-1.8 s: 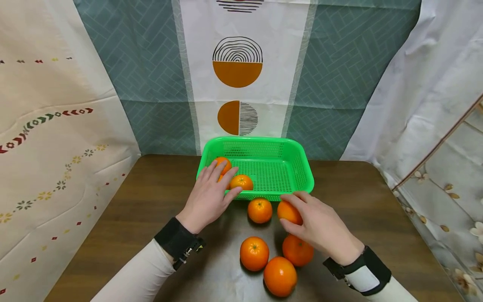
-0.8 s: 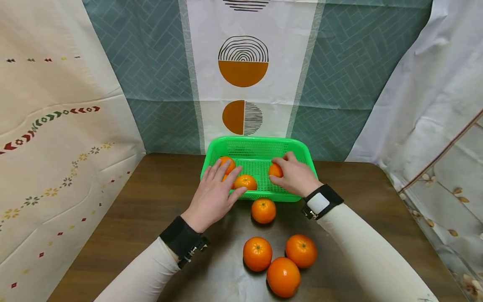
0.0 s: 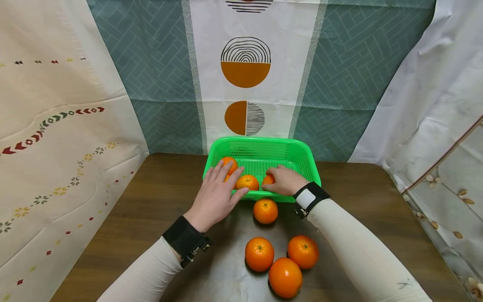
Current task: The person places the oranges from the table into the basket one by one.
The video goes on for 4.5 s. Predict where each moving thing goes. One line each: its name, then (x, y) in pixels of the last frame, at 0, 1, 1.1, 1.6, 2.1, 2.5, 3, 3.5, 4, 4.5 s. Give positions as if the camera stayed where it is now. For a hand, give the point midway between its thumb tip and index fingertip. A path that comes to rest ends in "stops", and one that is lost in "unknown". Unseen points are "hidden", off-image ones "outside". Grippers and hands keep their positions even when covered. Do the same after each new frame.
left hand: (243, 180) (242, 181) (242, 181) (244, 185) (246, 193) (252, 205) (263, 229) (272, 249) (275, 256) (272, 260)
right hand: (262, 181) (261, 179) (261, 178) (270, 177) (277, 187) (280, 198) (283, 211) (286, 215) (285, 217) (285, 218)

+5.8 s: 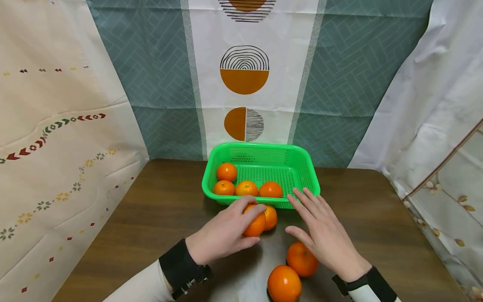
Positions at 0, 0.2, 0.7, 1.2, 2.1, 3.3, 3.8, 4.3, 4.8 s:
orange: (252, 221) (254, 209) (255, 184) (254, 166) (251, 167) (252, 173) (252, 173) (253, 175) hidden
left hand: (262, 225) (262, 212) (263, 187) (263, 168) (259, 170) (258, 173) (257, 173) (258, 172) (262, 170)
right hand: (285, 213) (284, 209) (285, 202) (285, 200) (289, 201) (289, 202) (288, 202) (282, 205) (281, 209)

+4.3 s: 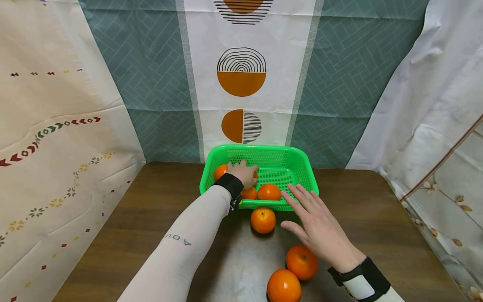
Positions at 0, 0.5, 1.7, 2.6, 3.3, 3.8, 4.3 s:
left hand: (256, 174) (260, 172) (256, 207) (252, 230) (251, 238) (250, 237) (247, 236)
right hand: (280, 208) (280, 212) (286, 240) (289, 252) (288, 256) stops

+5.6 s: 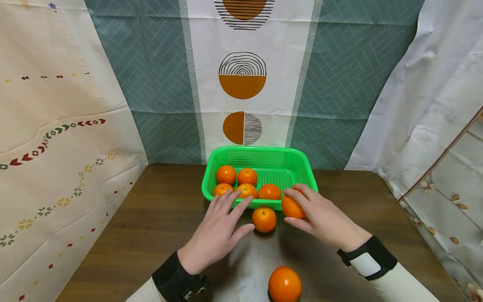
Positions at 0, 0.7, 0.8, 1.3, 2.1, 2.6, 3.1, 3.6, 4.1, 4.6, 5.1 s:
orange: (294, 206) (285, 186) (284, 185) (279, 175) (273, 172) (271, 172) (268, 174) (266, 177) (266, 177) stops
left hand: (251, 214) (237, 196) (237, 195) (232, 190) (215, 181) (217, 184) stops
right hand: (282, 208) (275, 186) (274, 185) (270, 175) (263, 173) (260, 173) (259, 173) (261, 175) (259, 174) (259, 175) (266, 182)

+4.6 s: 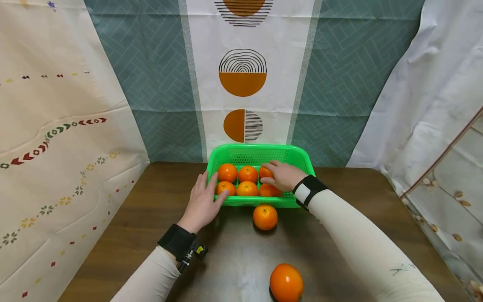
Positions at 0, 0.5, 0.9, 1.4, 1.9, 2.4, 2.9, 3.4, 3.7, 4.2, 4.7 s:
left hand: (220, 183) (233, 187) (239, 196) (244, 209) (249, 218) (254, 235) stops
right hand: (259, 173) (267, 180) (267, 188) (265, 210) (265, 240) (268, 262) (265, 281) (268, 290) stops

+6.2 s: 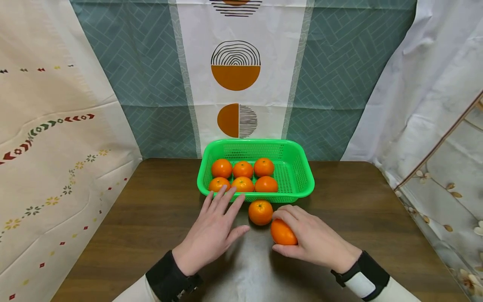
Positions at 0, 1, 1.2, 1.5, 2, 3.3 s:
orange: (285, 233) (283, 195) (283, 188) (284, 180) (286, 168) (285, 165)
left hand: (245, 213) (246, 191) (247, 188) (247, 185) (245, 183) (243, 196)
right hand: (270, 235) (270, 197) (271, 188) (274, 180) (277, 168) (275, 165)

